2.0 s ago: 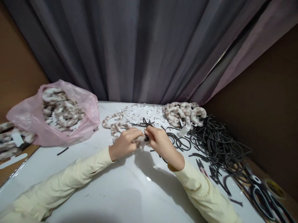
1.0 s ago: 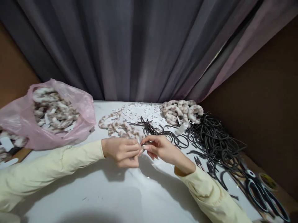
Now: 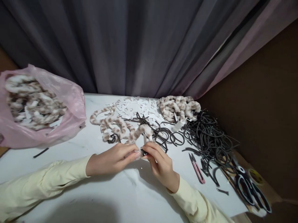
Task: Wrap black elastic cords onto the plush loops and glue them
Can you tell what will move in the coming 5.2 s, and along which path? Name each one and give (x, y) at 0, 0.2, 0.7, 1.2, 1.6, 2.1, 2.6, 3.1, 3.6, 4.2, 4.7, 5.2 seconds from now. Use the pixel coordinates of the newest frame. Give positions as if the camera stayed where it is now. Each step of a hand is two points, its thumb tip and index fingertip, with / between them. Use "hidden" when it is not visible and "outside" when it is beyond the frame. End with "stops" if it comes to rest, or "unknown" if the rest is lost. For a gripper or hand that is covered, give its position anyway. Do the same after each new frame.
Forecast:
beige and white plush loop with black cord wrap: (140, 144) (138, 144) (137, 145) (137, 151) (134, 149) (129, 151) (133, 157) (131, 157) (131, 157) (128, 158) stops
left hand: (138, 154)/(135, 161) (138, 157)/(132, 163) (138, 161)/(135, 165) (138, 156)/(135, 161) (138, 158)/(134, 162) (134, 166)/(133, 167) (141, 154)/(135, 162) (146, 153)/(143, 160) (145, 153)/(144, 155) (145, 149)/(141, 160) (145, 153)/(142, 162) (144, 153)/(145, 159)
right hand: (148, 155)/(141, 150) (148, 154)/(139, 151) (148, 159)/(140, 154) (152, 159)/(143, 158) (150, 156)/(143, 157) (140, 160)/(136, 161) (148, 155)/(139, 153) (145, 156)/(145, 144) (146, 157)/(144, 144) (146, 154)/(145, 145) (143, 157)/(139, 154) (144, 156)/(138, 151)

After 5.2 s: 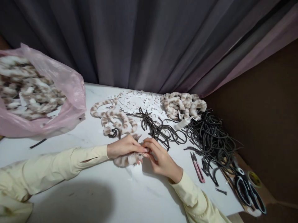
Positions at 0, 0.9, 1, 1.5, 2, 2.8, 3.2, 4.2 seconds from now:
beige and white plush loop with black cord wrap: (130, 157) (134, 151) (134, 151) (134, 151) (134, 150) (135, 148) stops
small white glue bottle: (182, 125) (182, 125) (182, 125) (182, 125) (182, 125) (183, 123) (167, 137) (162, 144)
left hand: (148, 150)/(148, 157) (144, 143)/(136, 153) (144, 142)/(135, 151) (144, 142)/(135, 151) (144, 142)/(134, 150) (144, 139)/(136, 148) (143, 137)/(135, 145) (142, 138)/(134, 146)
right hand: (147, 154)/(141, 148) (144, 147)/(145, 154) (144, 146)/(143, 152) (144, 146)/(141, 150) (147, 149)/(141, 147) (179, 121)/(182, 121) (169, 139)/(164, 134) (162, 145)/(163, 137)

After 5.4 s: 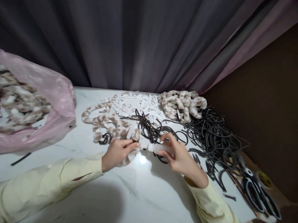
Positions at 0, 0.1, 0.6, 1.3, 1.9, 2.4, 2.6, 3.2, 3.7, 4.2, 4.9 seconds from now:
small white glue bottle: (160, 149) (160, 149) (160, 149) (159, 149) (160, 148) (161, 148) (160, 148) (180, 130) (179, 125) stops
pink thread snips: (197, 160) (197, 160) (197, 160) (197, 160) (197, 160) (197, 160) (197, 160) (197, 160) (197, 160) (197, 160) (199, 169)
left hand: (138, 144)/(129, 153) (138, 144)/(128, 153) (138, 144)/(128, 153) (138, 144)/(129, 153) (137, 143)/(129, 154) (138, 144)/(129, 153) (138, 143)/(129, 153) (138, 143)/(129, 152) (139, 144)/(132, 152) (140, 146)/(127, 154) (141, 145)/(141, 152)
right hand: (160, 150)/(161, 143) (160, 150)/(161, 143) (160, 150)/(161, 143) (160, 150)/(161, 144) (161, 150)/(161, 143) (160, 149)/(163, 141) (160, 149)/(163, 142) (177, 132)/(186, 127) (176, 125)/(182, 120) (194, 145)/(197, 145) (201, 164)/(198, 166)

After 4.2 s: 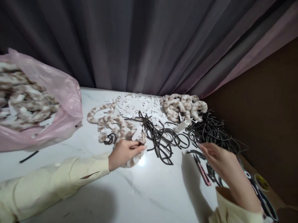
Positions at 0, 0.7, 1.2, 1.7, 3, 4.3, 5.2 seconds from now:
beige and white plush loop with black cord wrap: (136, 156) (133, 158) (133, 162) (134, 162) (133, 163) (134, 162) (134, 159)
pink thread snips: (202, 170) (203, 173) (165, 178) (153, 171) (154, 174) (152, 165) (154, 161)
left hand: (144, 147)/(132, 154) (146, 146)/(146, 153) (146, 152)/(148, 158) (146, 154)/(145, 162) (147, 156)/(139, 164) (148, 149)/(143, 159) (145, 144)/(145, 151)
right hand: (195, 147)/(198, 148) (202, 166)/(199, 167) (160, 173)/(161, 178) (152, 170)/(152, 181) (150, 177)/(148, 177) (149, 165)/(155, 177) (149, 156)/(152, 166)

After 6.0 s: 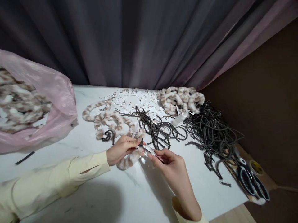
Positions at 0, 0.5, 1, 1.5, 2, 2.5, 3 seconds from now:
pink thread snips: (154, 154) (154, 156) (157, 157) (153, 156) (146, 150) (154, 152) (161, 154)
right hand: (149, 153)/(153, 160) (148, 155)/(155, 163) (151, 155)/(157, 164) (149, 154)/(157, 166) (145, 148)/(146, 158) (150, 152)/(160, 164) (157, 154)/(160, 161)

